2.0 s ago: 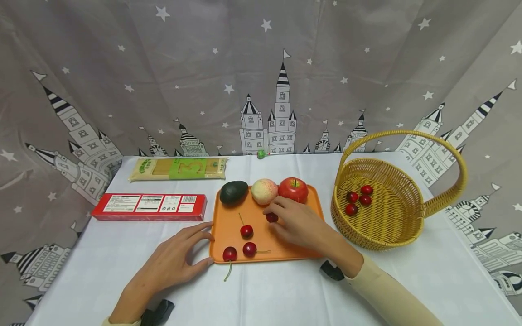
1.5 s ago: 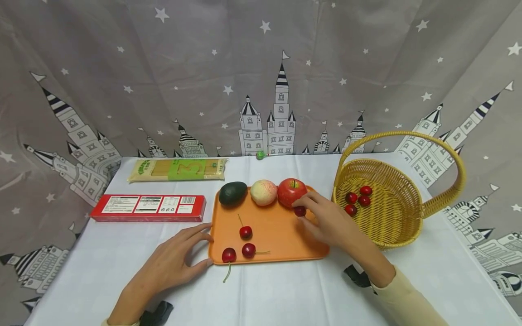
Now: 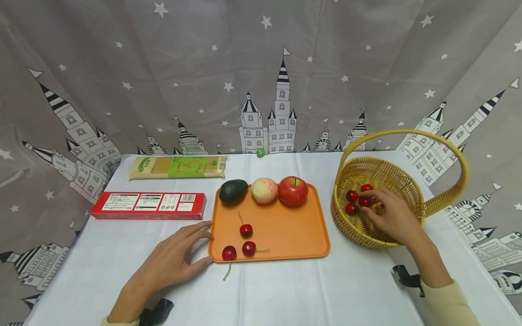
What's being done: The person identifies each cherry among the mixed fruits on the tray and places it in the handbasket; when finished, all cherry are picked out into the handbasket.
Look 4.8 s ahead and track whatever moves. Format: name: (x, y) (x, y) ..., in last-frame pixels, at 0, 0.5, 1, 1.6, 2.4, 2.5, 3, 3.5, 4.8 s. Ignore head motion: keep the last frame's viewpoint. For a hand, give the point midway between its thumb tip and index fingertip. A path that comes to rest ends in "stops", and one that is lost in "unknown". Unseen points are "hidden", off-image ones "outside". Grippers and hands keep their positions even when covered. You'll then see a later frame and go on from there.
right hand: (351, 203) (353, 205) (349, 208) (349, 206) (331, 205) (325, 206) (298, 213) (270, 220) (237, 235)

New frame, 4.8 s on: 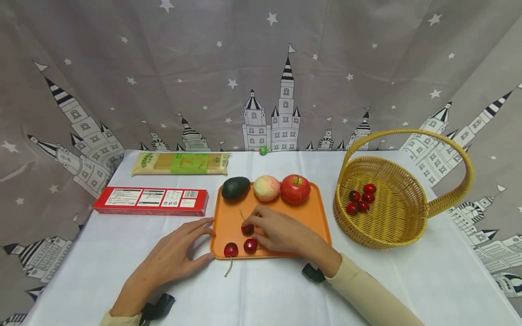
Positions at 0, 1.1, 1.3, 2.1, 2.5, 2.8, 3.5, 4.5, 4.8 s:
red cherry: (248, 229) (262, 222) (272, 222) (310, 211) (330, 205) (346, 201) (370, 197) (378, 198) (377, 200)
right hand: (239, 232) (251, 228) (261, 228) (298, 217) (318, 209) (333, 205) (358, 200) (366, 202) (365, 203)

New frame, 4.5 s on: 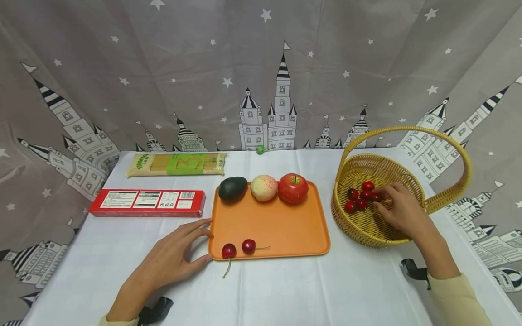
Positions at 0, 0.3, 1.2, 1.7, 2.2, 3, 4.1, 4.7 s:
right hand: (364, 200) (363, 202) (359, 202) (352, 198) (329, 201) (283, 213) (242, 239) (236, 250)

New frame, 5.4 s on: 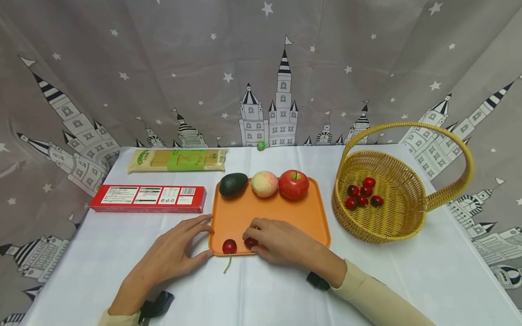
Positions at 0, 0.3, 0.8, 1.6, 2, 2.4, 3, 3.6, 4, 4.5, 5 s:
red cherry: (250, 243) (255, 235) (277, 221) (320, 200) (339, 195) (357, 194) (369, 198) (372, 200) (373, 204) stops
right hand: (240, 245) (244, 237) (266, 226) (308, 205) (327, 199) (344, 197) (356, 200) (361, 202) (359, 206) (358, 208) (357, 204)

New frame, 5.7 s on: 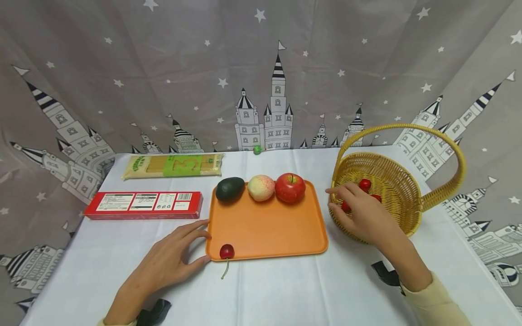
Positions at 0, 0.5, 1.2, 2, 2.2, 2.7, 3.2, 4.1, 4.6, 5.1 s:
red cherry: (227, 252) (227, 252) (227, 252) (227, 252) (227, 252) (226, 253) (225, 253) (223, 253) (236, 247) (260, 233)
right hand: (318, 201) (285, 209) (253, 226) (227, 248) (223, 253) (218, 258) (215, 257) (213, 256) (227, 249) (249, 238)

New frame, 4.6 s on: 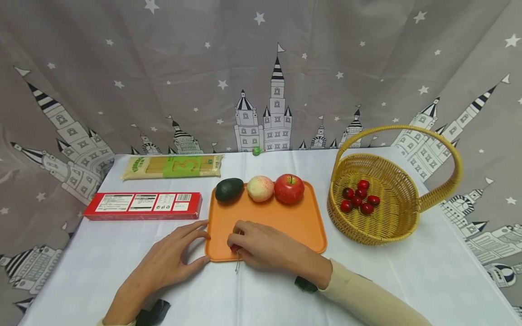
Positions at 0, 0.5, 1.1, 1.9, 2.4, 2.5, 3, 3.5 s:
red cherry: (236, 247) (259, 234) (295, 218) (341, 202) (357, 200) (358, 201) (359, 207) (355, 212)
right hand: (226, 249) (249, 239) (283, 225) (330, 207) (348, 204) (349, 204) (348, 211) (345, 215)

